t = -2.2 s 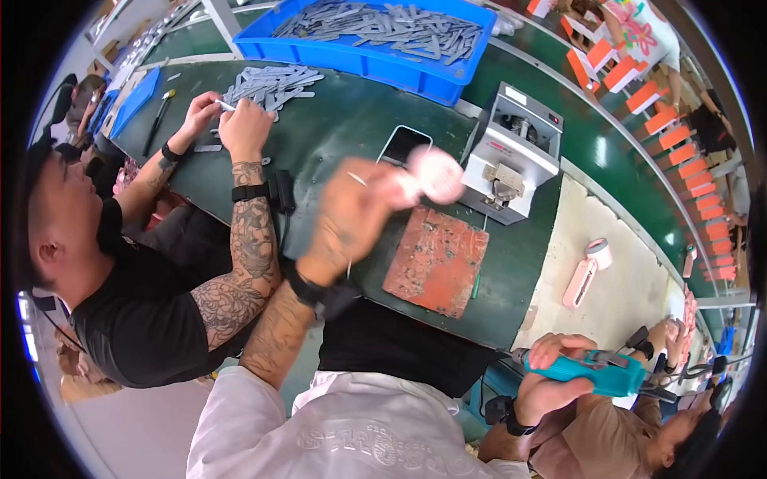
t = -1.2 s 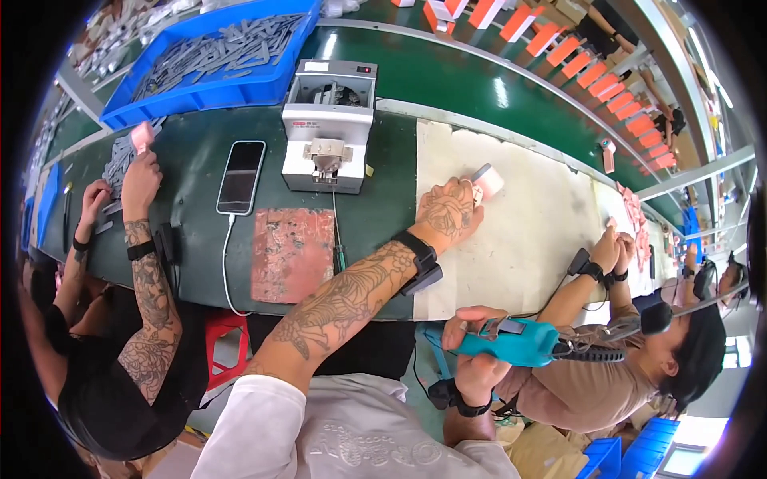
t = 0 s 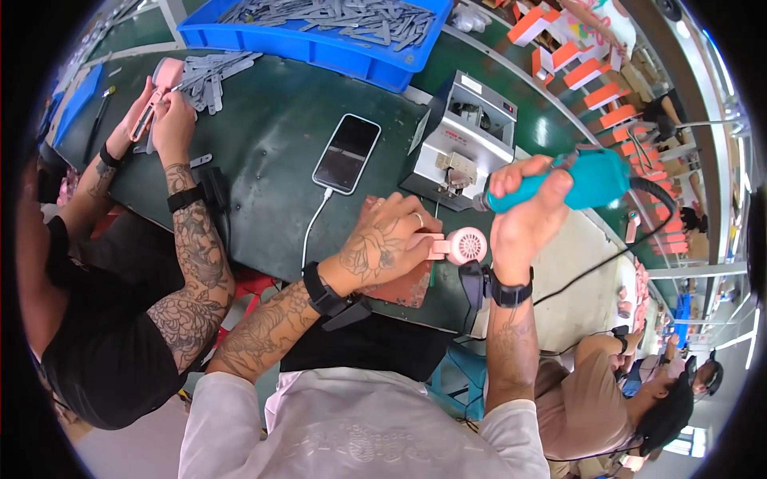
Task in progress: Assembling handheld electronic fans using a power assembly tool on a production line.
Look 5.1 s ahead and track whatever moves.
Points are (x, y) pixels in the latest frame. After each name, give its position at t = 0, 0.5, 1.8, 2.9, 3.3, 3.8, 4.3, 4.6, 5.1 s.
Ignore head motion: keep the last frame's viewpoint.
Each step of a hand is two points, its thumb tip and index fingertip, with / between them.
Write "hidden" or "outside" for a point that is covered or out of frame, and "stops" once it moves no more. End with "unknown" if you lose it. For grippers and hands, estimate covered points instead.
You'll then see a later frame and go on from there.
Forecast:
teal electric screwdriver: (563, 183) (525, 142) (533, 204) (527, 141) (523, 160) (533, 233) (528, 231) (565, 312) (565, 327)
pink handheld fan: (452, 247) (442, 247) (445, 248) (439, 248) (444, 246) (442, 247) (437, 243) (454, 278) (275, 88)
left hand: (426, 243)/(435, 229) (426, 244)/(430, 236) (423, 243)/(429, 234) (425, 243)/(431, 235) (424, 242)/(429, 232) (422, 243)/(430, 232) (424, 237)/(431, 229) (430, 290)/(440, 275) (353, 176)/(348, 148)
right hand: (575, 170)/(527, 170) (514, 125)/(486, 146) (526, 201)/(495, 196) (519, 127)/(490, 143) (514, 145)/(487, 167) (529, 234)/(496, 225) (512, 227)/(482, 223) (586, 329)/(539, 278) (559, 338)/(536, 293)

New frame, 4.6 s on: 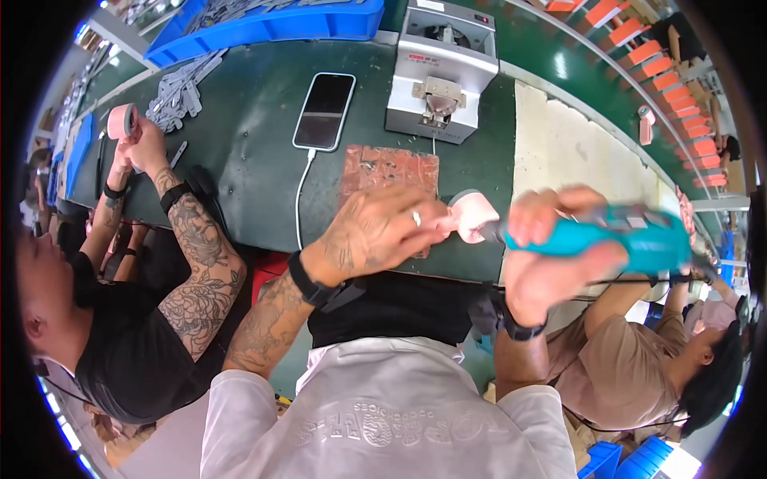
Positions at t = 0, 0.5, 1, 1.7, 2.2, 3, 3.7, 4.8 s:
teal electric screwdriver: (593, 238) (601, 264) (565, 198) (552, 159) (553, 164) (549, 163) (545, 165) (542, 167)
pink handheld fan: (461, 218) (126, 105) stops
left hand: (433, 234)/(440, 214) (316, 127)/(304, 101) (410, 202)/(409, 165) (410, 203)/(409, 167) (416, 209)/(407, 168) (407, 201)/(406, 169) stops
right hand: (625, 261)/(553, 196) (593, 278)/(561, 223) (552, 201)/(533, 164) (530, 160)/(529, 128) (528, 163)/(528, 129) (513, 160)/(524, 128) stops

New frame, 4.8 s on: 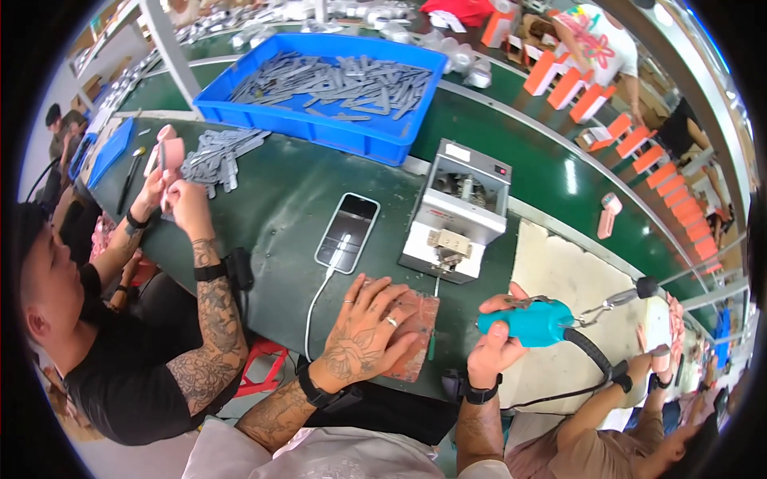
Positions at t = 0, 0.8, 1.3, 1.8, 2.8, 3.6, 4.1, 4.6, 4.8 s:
teal electric screwdriver: (527, 322) (511, 320) (504, 318) (502, 316) (495, 313) stops
right hand: (501, 324)/(517, 284) (479, 320)/(500, 286) (472, 319)/(497, 284) (470, 318)/(494, 286) (465, 316)/(487, 287) stops

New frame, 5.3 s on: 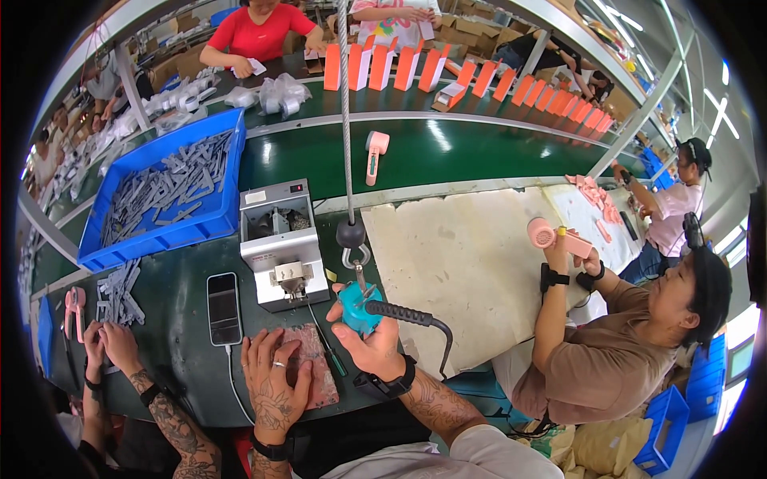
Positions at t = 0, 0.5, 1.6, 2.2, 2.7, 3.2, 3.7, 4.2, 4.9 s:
teal electric screwdriver: (358, 307) (357, 307) (484, 366) (503, 359) (492, 347) (377, 298) (297, 227) (332, 274) (327, 294)
pink handheld fan: (556, 237) (556, 237) (556, 237) (432, 266) (410, 307) (324, 345) (325, 347) (334, 342) (332, 346)
right hand: (331, 324)/(336, 296) (331, 324)/(336, 297) (456, 387)/(456, 351) (482, 383)/(476, 349) (480, 366)/(464, 332) (384, 300)/(353, 295) (276, 222)/(286, 242) (331, 274)/(321, 283) (311, 305)/(322, 303)

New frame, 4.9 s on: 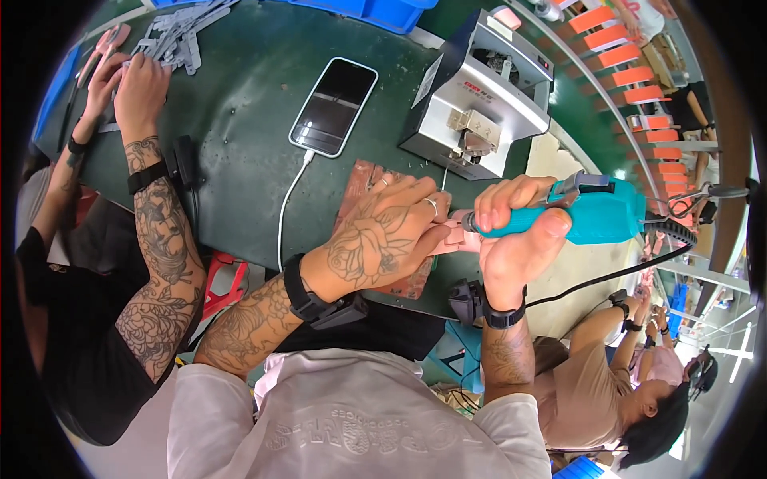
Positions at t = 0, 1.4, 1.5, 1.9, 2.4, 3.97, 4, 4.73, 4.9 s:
teal electric screwdriver: (566, 213) (575, 255) (570, 252) (566, 256) (631, 280) (597, 252) (596, 252) (600, 239) (611, 269)
pink handheld fan: (453, 236) (453, 235) (453, 234) (455, 235) (300, 114) hidden hidden hidden hidden
pink handheld fan: (503, 19) (503, 19) (503, 19) (503, 19) (503, 19) (493, 9) (498, 8) (528, 238) (465, 249)
left hand: (438, 235)/(438, 217) (438, 232)/(434, 222) (436, 231)/(433, 221) (439, 236)/(435, 220) (292, 151)/(273, 130) (470, 4)/outside (475, 2)/outside (483, 215)/(504, 200) (445, 238)/(436, 222)
right hand: (569, 220)/(517, 201) (592, 264)/(531, 229) (584, 260)/(524, 228) (568, 269)/(517, 237) (647, 288)/(625, 239) (600, 251)/(583, 217) (600, 250)/(583, 217) (604, 236)/(584, 200) (622, 278)/(591, 220)

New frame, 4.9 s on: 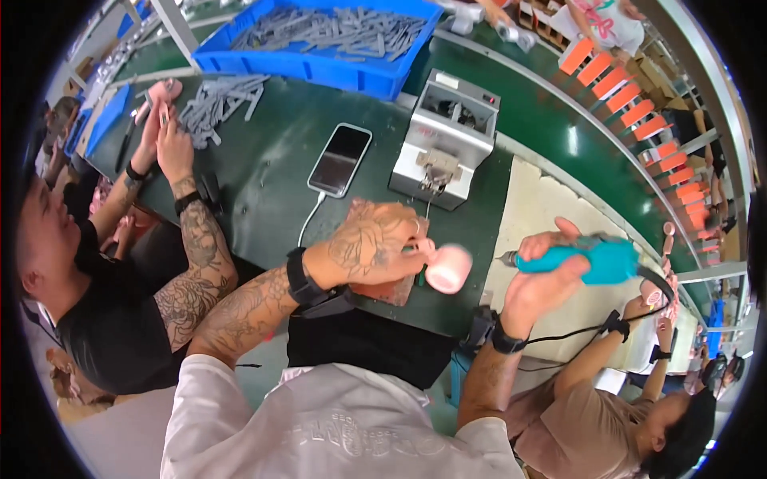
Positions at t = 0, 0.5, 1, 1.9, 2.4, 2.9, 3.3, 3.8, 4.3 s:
teal electric screwdriver: (578, 261) (540, 197) (496, 135) (491, 201) (493, 193) (497, 136) (510, 214) (493, 226) (495, 235)
left hand: (423, 257)/(416, 245) (419, 248)/(421, 237) (418, 251)/(426, 238) (415, 250)/(418, 242) (416, 249)/(419, 241) (419, 248)/(426, 236) (417, 245)/(421, 234) (411, 243)/(416, 231) (424, 250)/(422, 240)
right hand: (584, 262)/(554, 224) (556, 197)/(506, 187) (480, 120)/(462, 138) (475, 199)/(462, 202) (475, 185)/(459, 201) (485, 122)/(466, 146) (512, 214)/(479, 215) (481, 227)/(459, 224) (491, 240)/(468, 231)

